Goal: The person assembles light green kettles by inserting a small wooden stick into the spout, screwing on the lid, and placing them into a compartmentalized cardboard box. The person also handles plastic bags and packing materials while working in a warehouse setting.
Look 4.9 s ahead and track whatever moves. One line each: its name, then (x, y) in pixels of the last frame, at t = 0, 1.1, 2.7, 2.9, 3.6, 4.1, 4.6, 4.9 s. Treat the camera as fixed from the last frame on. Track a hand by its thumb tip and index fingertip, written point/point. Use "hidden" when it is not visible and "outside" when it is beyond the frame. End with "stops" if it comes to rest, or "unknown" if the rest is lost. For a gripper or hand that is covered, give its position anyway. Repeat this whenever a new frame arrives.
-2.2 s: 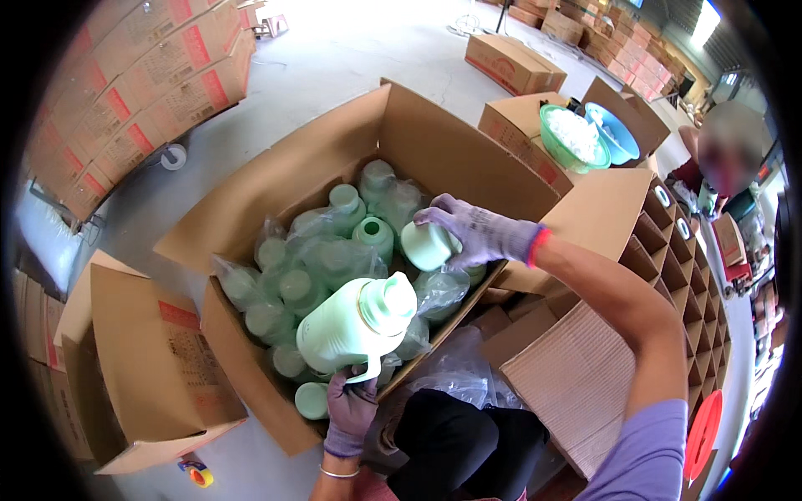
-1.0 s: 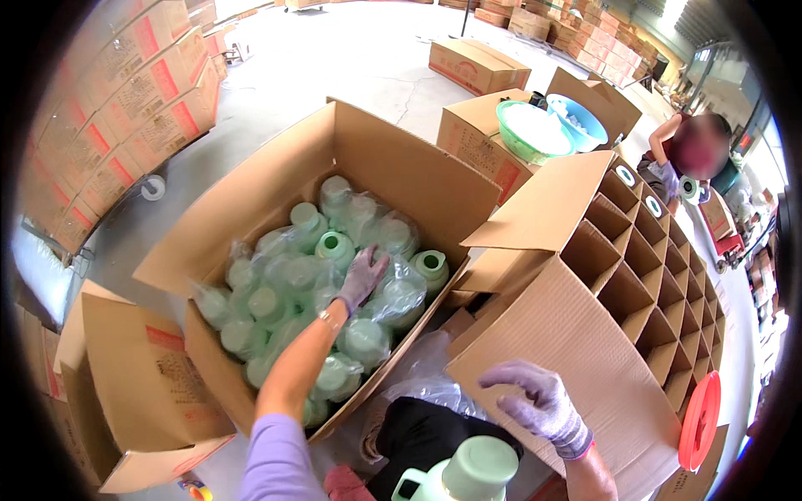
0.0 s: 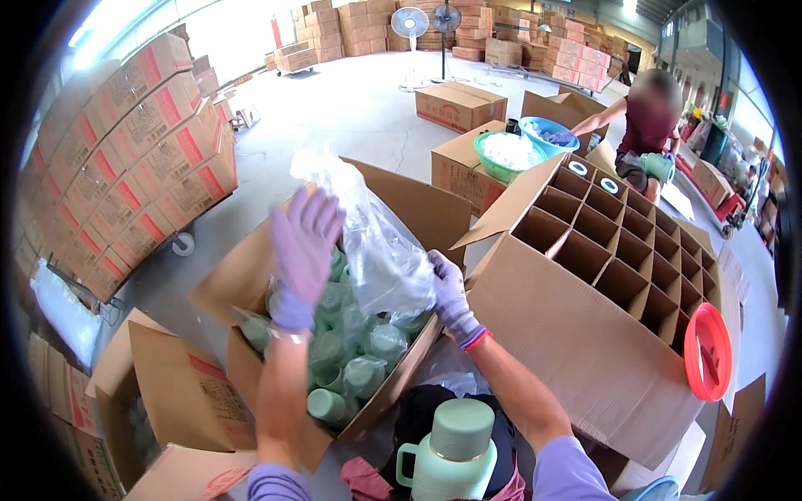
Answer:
clear plastic bag: (373, 240) (435, 452) hidden hidden hidden hidden hidden hidden
light green kettle: (353, 285) (353, 285) (353, 285) (348, 283) (442, 322) (517, 397) (512, 346) (517, 351)
left hand: (282, 208)/(310, 189) outside (358, 284)/(355, 282) (347, 294)/(342, 286) (452, 377)/(405, 295) (531, 434)/(510, 344) (533, 441)/(575, 431) (528, 443)/(564, 452)
right hand: (410, 274)/(412, 266) outside (501, 262)/(500, 231) (496, 261)/(496, 233) (422, 376)/(500, 294) (474, 433)/(567, 390) (477, 386)/(537, 338) (487, 392)/(549, 344)

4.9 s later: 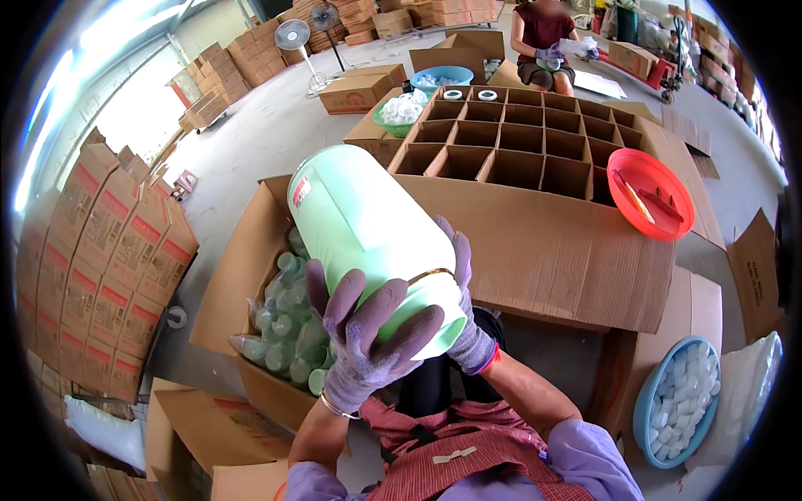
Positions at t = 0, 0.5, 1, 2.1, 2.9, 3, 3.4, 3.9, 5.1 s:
light green kettle: (373, 244) (369, 283) (426, 247) (399, 307) (409, 305) (406, 307) (407, 317) (366, 253) (336, 223)
wooden-handled knife: (635, 199) (635, 199) (635, 199) (624, 199) (517, 241) (511, 249) (497, 273) (440, 337) (424, 317)
left hand: (427, 322)/(430, 310) (442, 308)/(418, 237) (442, 329)/(385, 247) (405, 343)/(383, 290) (418, 336)/(398, 282) (416, 337)/(398, 283) (420, 342)/(404, 288) (407, 309)/(378, 277) (394, 303)/(377, 301)
right hand: (391, 294)/(428, 236) (391, 344)/(419, 267) (426, 297)/(479, 254) (621, 200)/(632, 201) (516, 253)/(515, 232) (508, 259)/(503, 241) (494, 283)/(483, 267) (456, 346)/(447, 333) (425, 343)/(433, 334)

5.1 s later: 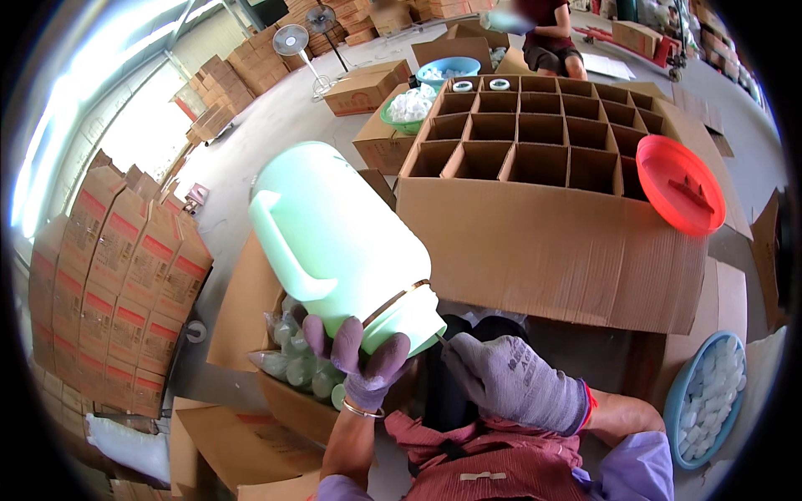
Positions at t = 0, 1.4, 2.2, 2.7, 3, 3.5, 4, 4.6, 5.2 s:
light green kettle: (345, 244) (360, 263) (375, 266) (430, 265) (415, 248) (415, 261) (490, 345) (490, 390) (477, 376)
wooden-handled knife: (450, 347) (453, 417) (459, 359) (675, 163) (678, 202) stops
green kettle base with black screw plug: hidden hidden hidden hidden hidden hidden (473, 303) (473, 357) (479, 363)
left hand: (416, 328)/(396, 334) (439, 330)/(364, 336) (429, 329)/(360, 303) (467, 333)/(398, 281) (473, 324)/(423, 297) (439, 316)/(366, 282) (463, 418)/(461, 393) (445, 360)/(461, 346) (443, 358)/(446, 336)
right hand: (452, 371)/(460, 360) (423, 370)/(402, 399) (470, 384)/(482, 381) (665, 172)/(667, 161) (464, 366)/(475, 325) (523, 328)/(528, 330) (496, 323)/(494, 308) (478, 392)/(469, 375) (499, 376)/(493, 343)

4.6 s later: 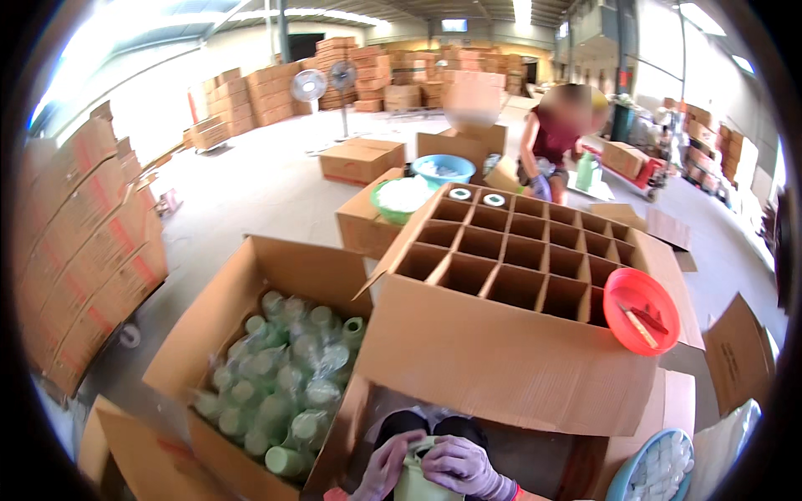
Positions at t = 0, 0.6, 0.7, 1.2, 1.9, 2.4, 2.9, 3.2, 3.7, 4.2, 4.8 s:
light green kettle: (426, 478) (414, 464) (413, 464) (423, 481) (430, 475) (430, 475) (430, 475) (430, 475) (430, 475) (377, 498) (377, 468)
green kettle base with black screw plug: (427, 450) (430, 455) (426, 454) (418, 448) (498, 274) (521, 265) stops
silver glass flask liner: (494, 199) (494, 199) (494, 199) (494, 199) (494, 199) (490, 204) (477, 176) (420, 281) (383, 406) (390, 431) (399, 464)
left hand: (400, 449)/(414, 438) (395, 446)/(399, 427) (378, 456)/(387, 439) (411, 472)/(417, 429) (441, 338)/(445, 310) (444, 299)/(437, 289) (436, 292)/(432, 277) (367, 295)/(408, 287) (351, 390)/(356, 365) outside/(341, 483) (382, 492)/(371, 465)
right hand: (430, 480)/(424, 465) (451, 467)/(446, 438) (463, 460)/(459, 438) (424, 466)/(429, 421) (502, 284)/(513, 259) (486, 203)/(486, 195) (490, 162)/(495, 144) (458, 280)/(451, 242) (466, 429)/(449, 406) outside/(420, 466) outside/(391, 437)

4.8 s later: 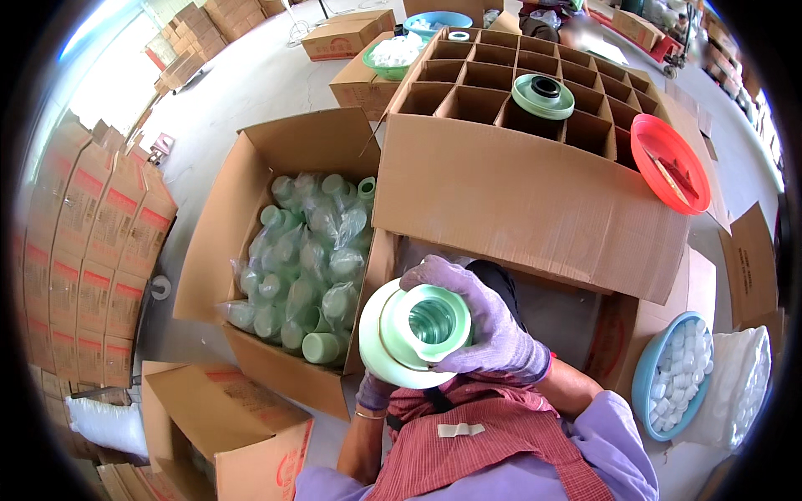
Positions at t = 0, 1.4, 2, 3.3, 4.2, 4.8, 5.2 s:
light green kettle: (411, 332) (456, 344) (456, 344) (475, 360) (482, 363) (497, 313) (500, 315)
green kettle base with black screw plug: (543, 95) (465, 190) (445, 218) (484, 323) (531, 348) (559, 316) (554, 317)
silver glass flask liner: (431, 322) (451, 324) (451, 324) hidden hidden hidden hidden
left hand: (419, 361)/(405, 329) (477, 226)/(466, 173) (401, 215)/(447, 197) (429, 325)/(453, 304) (451, 344)/(457, 333) (473, 315)/(488, 298) (485, 317)/(495, 301)
right hand: (429, 370)/(416, 283) (454, 199)/(451, 166) (459, 244)/(450, 180) (482, 318)/(462, 291) (517, 329)/(506, 305) (539, 289)/(536, 264) (555, 267)/(530, 272)

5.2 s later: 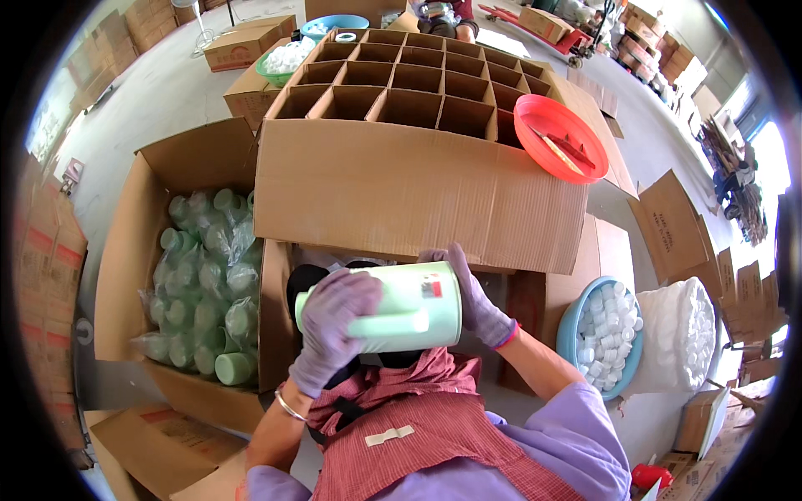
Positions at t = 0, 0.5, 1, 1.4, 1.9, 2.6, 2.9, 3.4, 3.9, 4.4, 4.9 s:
light green kettle: (391, 308) (357, 286) (364, 302) (377, 347) (370, 345) (373, 358) (367, 352) (290, 315) (301, 319) (287, 320) (225, 334)
green kettle base with black screw plug: (454, 303) (398, 264) (376, 267) (396, 318) (411, 315) (382, 317) (377, 314) hidden hidden hidden hidden
red two-pronged wrench: (571, 150) (571, 150) (563, 109) (458, 319) (428, 325) (382, 237) (573, 132) (569, 144) stops
white stopper: hidden hidden hidden hidden hidden hidden hidden hidden (588, 323) (340, 304) hidden
left hand: (373, 311)/(379, 294) (292, 277)/(297, 257) (323, 292)/(326, 272) (350, 312)/(369, 306) (341, 312)/(350, 318) (338, 365)/(331, 326) (330, 357)/(346, 330) (277, 352)/(283, 345) (289, 358)/(295, 358) (284, 376)/(297, 370) (262, 380)/(263, 370)
right hand: (444, 253)/(420, 261) (488, 160)/(495, 145) (549, 115)/(550, 106) (445, 311)/(427, 306) (422, 322)/(414, 305) (388, 257)/(392, 240) (571, 136)/(569, 131) (582, 331)/(584, 331) (585, 329)/(593, 317) (347, 359)/(346, 282) (267, 296)/(245, 274)

